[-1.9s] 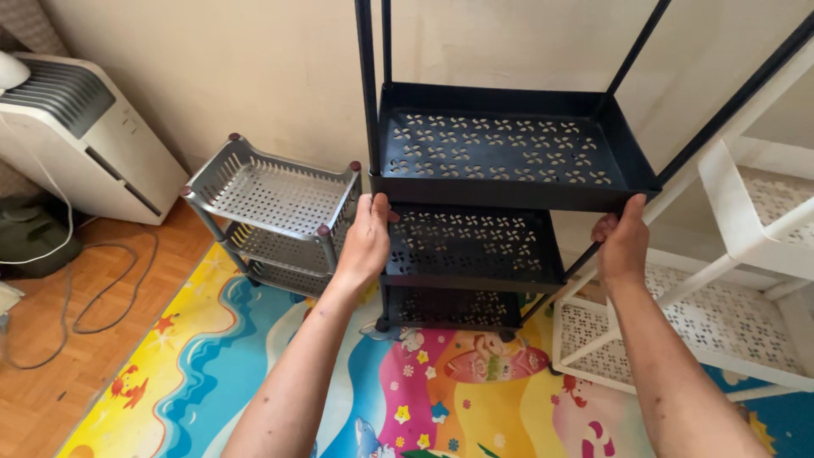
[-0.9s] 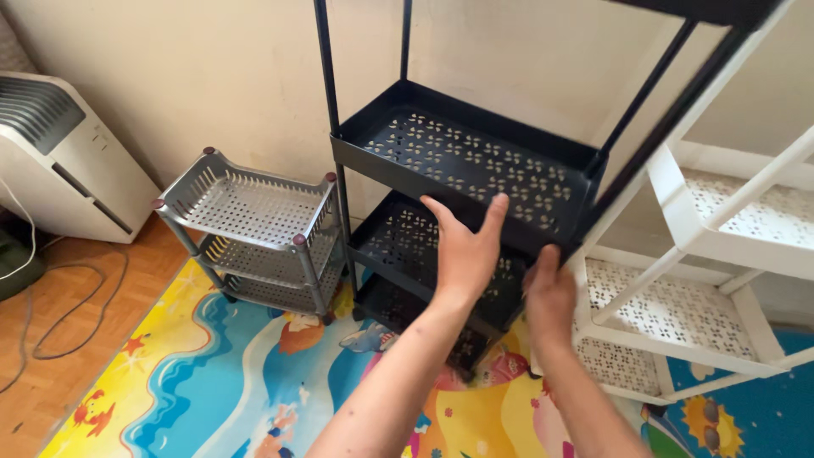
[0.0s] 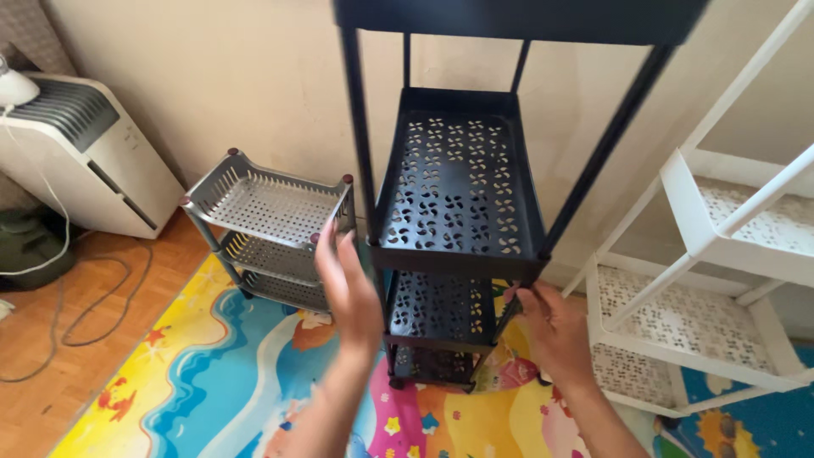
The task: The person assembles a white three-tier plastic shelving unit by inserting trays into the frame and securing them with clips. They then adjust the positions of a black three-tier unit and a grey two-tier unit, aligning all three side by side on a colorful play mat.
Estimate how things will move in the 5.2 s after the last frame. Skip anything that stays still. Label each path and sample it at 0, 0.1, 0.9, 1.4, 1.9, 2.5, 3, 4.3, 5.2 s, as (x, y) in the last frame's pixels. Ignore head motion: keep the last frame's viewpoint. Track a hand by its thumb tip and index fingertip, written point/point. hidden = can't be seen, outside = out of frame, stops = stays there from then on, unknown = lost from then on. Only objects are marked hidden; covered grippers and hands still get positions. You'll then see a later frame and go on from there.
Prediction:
black tiered plastic shelf cart: (450, 232) (443, 236) (443, 220) (442, 211) (463, 218) (472, 196) (471, 209) (473, 223) (460, 245)
left hand: (345, 240)/(332, 218) (412, 303)/(345, 260) (394, 240)/(375, 233) (349, 201)/(343, 188) (343, 213)/(357, 238) (363, 173)/(375, 202) (351, 196)/(370, 219) (453, 189)/(422, 184) (361, 231)/(351, 215)
right hand: (523, 294)/(515, 286) (502, 302)/(496, 293) (575, 227)/(612, 211) (569, 218)/(558, 225) (586, 256)/(585, 246) (593, 204)/(587, 204) (593, 233)/(585, 231) (607, 265)/(620, 241) (533, 266)/(559, 239)

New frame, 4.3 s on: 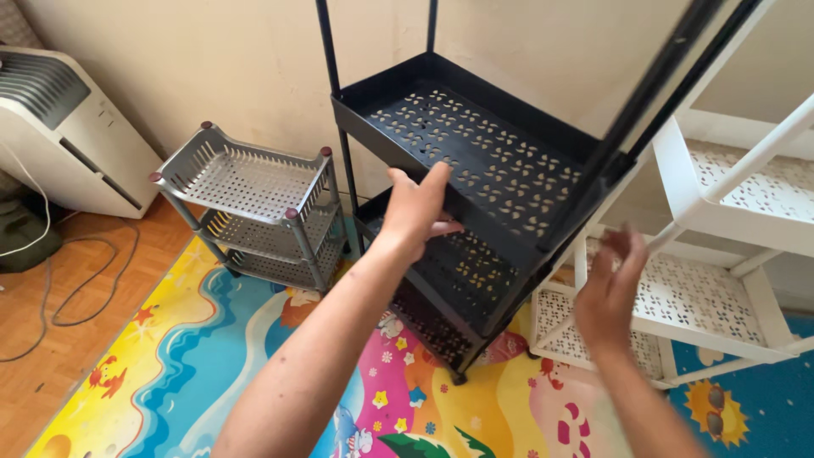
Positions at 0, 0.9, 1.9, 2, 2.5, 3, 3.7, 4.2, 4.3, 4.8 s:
black tiered plastic shelf cart: (464, 204) (451, 227) (437, 197) (442, 199) (445, 195) (449, 197) (480, 196) stops
left hand: (444, 167)/(412, 161) (344, 211)/(336, 193) (340, 171)/(331, 139) (337, 159)/(344, 136) (281, 133)/(319, 126) (303, 124)/(338, 114) (341, 152)/(367, 157) (350, 250)/(343, 230) (335, 260)/(330, 240) (233, 310)/(238, 290)
right hand: (605, 249)/(619, 224) (526, 250)/(555, 222) (604, 158)/(652, 145) (601, 152)/(616, 145) (592, 187)/(582, 188) (595, 199)/(582, 203) (624, 193)/(615, 194) (563, 271)/(605, 239) (546, 286)/(588, 256) (391, 303)/(419, 283)

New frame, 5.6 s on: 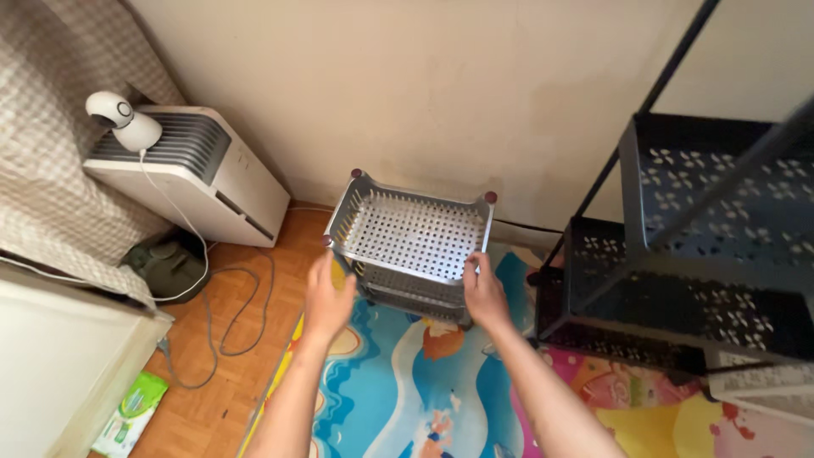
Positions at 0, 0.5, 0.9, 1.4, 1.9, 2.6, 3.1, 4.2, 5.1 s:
small grey plastic basket rack: (412, 254) (409, 250) (410, 246) (412, 252) (425, 258) (407, 231) (406, 232) (380, 229) (386, 233)
left hand: (351, 275)/(329, 250) (331, 238)/(326, 230) (343, 253)/(347, 254) (357, 258)/(339, 241) (354, 256)/(350, 238) (335, 222)/(343, 220) (393, 229)/(365, 199) (343, 252)/(289, 224) (311, 232)/(320, 224)
right hand: (467, 265)/(472, 260) (464, 275)/(468, 267) (490, 276)/(491, 267) (478, 274)/(492, 254) (501, 276)/(506, 275) (512, 233)/(522, 214) (465, 283)/(470, 296) (421, 302)/(419, 319) (511, 243)/(517, 254)

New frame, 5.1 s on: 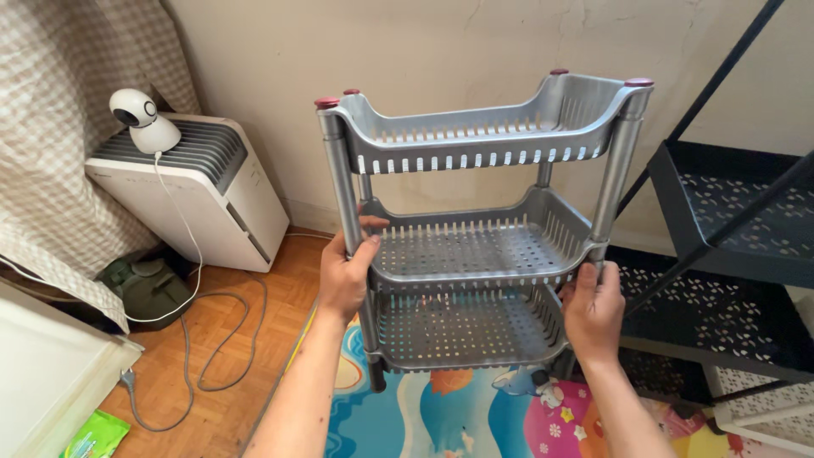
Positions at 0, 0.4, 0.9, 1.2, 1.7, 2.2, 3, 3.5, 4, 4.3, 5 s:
small grey plastic basket rack: (473, 244) (464, 238) (449, 259) (467, 264) (480, 234) (465, 237) (474, 265) (461, 300) (483, 288) (475, 283) (460, 287)
left hand: (376, 241)/(382, 234) (366, 266)/(346, 213) (363, 272)/(359, 243) (372, 249)/(363, 238) (364, 262)/(377, 267) (377, 271)/(368, 250) (382, 239)/(382, 252) (345, 294)/(369, 282) (387, 249)/(400, 264) (384, 261)/(398, 270) (381, 288)/(365, 277)
right hand: (583, 264)/(579, 277) (578, 224)/(573, 247) (595, 195)/(564, 215) (574, 259)/(551, 258) (559, 277)/(547, 262) (567, 233)/(560, 259) (596, 323)/(581, 276) (610, 255)/(568, 242) (592, 294)/(562, 287) (573, 283)/(546, 280) (574, 364)/(564, 346)

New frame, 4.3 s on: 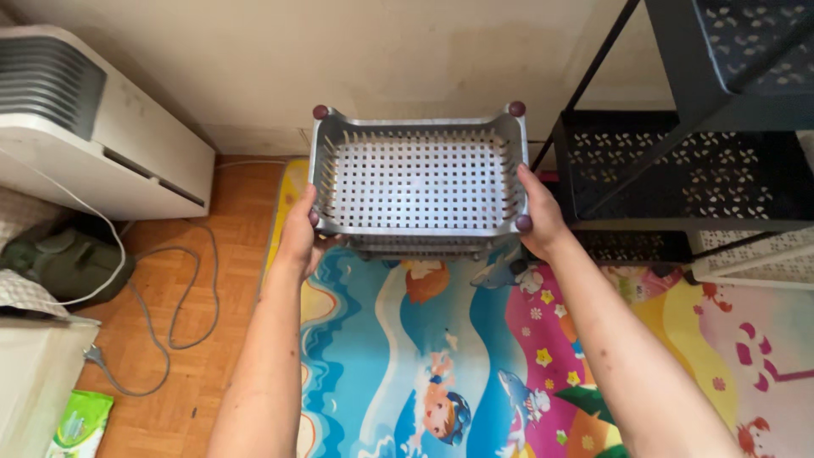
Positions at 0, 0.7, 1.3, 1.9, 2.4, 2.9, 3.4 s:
left hand: (310, 186)/(331, 193) (315, 218)/(300, 207) (372, 372)/(379, 344) (535, 293)/(541, 246) (375, 392)/(471, 257) (647, 297)/(562, 227) (728, 376)/(654, 302)
right hand: (522, 170)/(495, 172) (529, 255)/(520, 238) (744, 445)/(695, 407) outside outside outside outside

